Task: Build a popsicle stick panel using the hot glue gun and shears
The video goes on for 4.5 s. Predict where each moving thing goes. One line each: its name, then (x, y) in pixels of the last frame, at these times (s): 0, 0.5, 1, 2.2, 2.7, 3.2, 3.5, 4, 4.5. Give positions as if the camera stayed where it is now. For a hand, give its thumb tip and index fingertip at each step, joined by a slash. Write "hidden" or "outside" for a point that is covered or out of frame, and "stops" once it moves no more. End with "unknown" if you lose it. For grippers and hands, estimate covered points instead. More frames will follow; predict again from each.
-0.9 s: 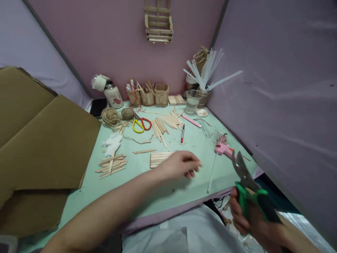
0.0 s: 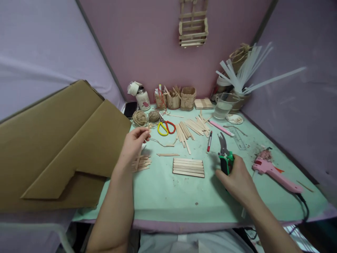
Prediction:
green and black shears: (225, 158) (218, 160) (216, 159) hidden hidden hidden (216, 164) stops
wooden popsicle stick: (142, 139) (137, 161) (138, 160) hidden hidden hidden hidden hidden hidden
wooden popsicle stick: hidden hidden hidden hidden (167, 85) (151, 128) (157, 147) stops
left hand: (150, 131)/(150, 132) (142, 149)/(143, 151) (147, 138)/(145, 140) (163, 87)/(166, 88) (162, 78)/(163, 81) (154, 126)/(154, 128) (161, 141)/(162, 139) (194, 173)/(197, 158) (193, 158)/(192, 149)

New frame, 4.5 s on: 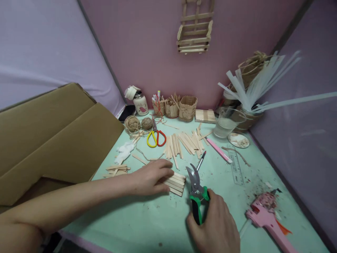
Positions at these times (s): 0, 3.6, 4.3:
round twine holder full of sticks: (172, 108) (180, 136) (179, 144)
left hand: (170, 184)/(174, 172) (180, 147)/(181, 148) (184, 136)/(182, 130)

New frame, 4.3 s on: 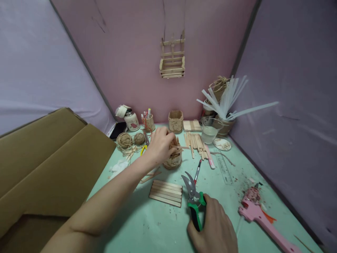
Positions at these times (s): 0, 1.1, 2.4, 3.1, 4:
green and black shears: (196, 202) (200, 204) outside outside outside
wooden popsicle stick: (181, 147) (145, 229) (156, 216) (167, 221) (169, 223)
left hand: (176, 147)/(174, 142) (132, 228)/(135, 226) (164, 216)/(166, 208) (172, 224)/(173, 223) (174, 227)/(175, 230)
right hand: (199, 215)/(202, 195) (195, 214)/(205, 196) outside/(184, 252) outside outside

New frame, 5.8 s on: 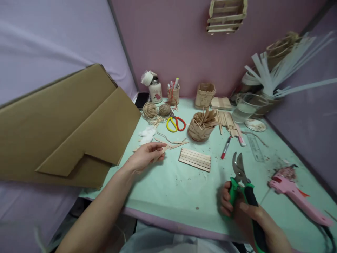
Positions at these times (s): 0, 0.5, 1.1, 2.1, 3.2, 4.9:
green and black shears: (244, 190) (241, 188) (241, 189) (237, 200) (232, 212) hidden
wooden popsicle stick: (164, 143) (164, 143) (179, 143) (201, 161) (207, 174) (239, 198)
wooden popsicle stick: (160, 152) (154, 143) hidden hidden hidden hidden
left hand: (166, 154)/(167, 147) (157, 139)/(161, 139) (184, 143)/(181, 144) (209, 164)/(207, 160) (213, 178)/(212, 177) (247, 204)/(242, 204)
right hand: (236, 200)/(227, 187) (231, 198)/(225, 186) (233, 198)/(225, 185) (234, 213)/(221, 189) (230, 224)/(222, 215) unknown

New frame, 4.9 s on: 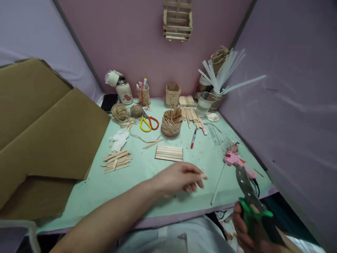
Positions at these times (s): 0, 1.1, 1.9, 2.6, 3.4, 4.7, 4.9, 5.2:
green and black shears: hidden (204, 167) (209, 168) (218, 181) (216, 194) (217, 195) (219, 198) (248, 240)
wooden popsicle stick: (153, 144) (152, 143) (177, 148) (196, 152) (197, 165) (200, 167) (202, 168) (226, 199)
left hand: (207, 179)/(205, 181) (144, 146)/(147, 146) (179, 158)/(176, 154) (198, 155)/(196, 160) (204, 168)/(198, 176) (207, 171)/(201, 179) (210, 173)/(203, 181) (238, 205)/(227, 212)

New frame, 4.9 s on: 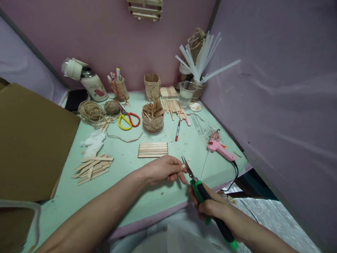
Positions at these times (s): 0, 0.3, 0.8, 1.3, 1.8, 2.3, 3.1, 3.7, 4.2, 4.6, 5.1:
green and black shears: (201, 193) (229, 224) (244, 205) (184, 147) (186, 152) stops
wooden popsicle stick: (182, 167) (206, 193) (172, 168) (142, 147) (150, 151) (155, 135) (148, 149) (150, 150) (152, 151) (154, 151) (155, 152)
left hand: (193, 167)/(188, 174) (220, 193)/(211, 201) (200, 170)/(199, 175) (148, 148)/(147, 141) (149, 155)/(147, 146) (140, 140)/(140, 144) (151, 153)/(156, 151) (151, 156)/(157, 153) (150, 155)/(157, 151) (152, 156)/(159, 150) (154, 157)/(160, 153)
right hand: (200, 205)/(195, 199) (230, 242)/(219, 227) (236, 214)/(220, 193) (183, 154)/(189, 146) (158, 150)/(157, 149) (167, 140)/(166, 141) (152, 147)/(149, 148) (153, 146)/(152, 148) (154, 148)/(153, 150) (155, 149)/(153, 151) (156, 150)/(155, 151)

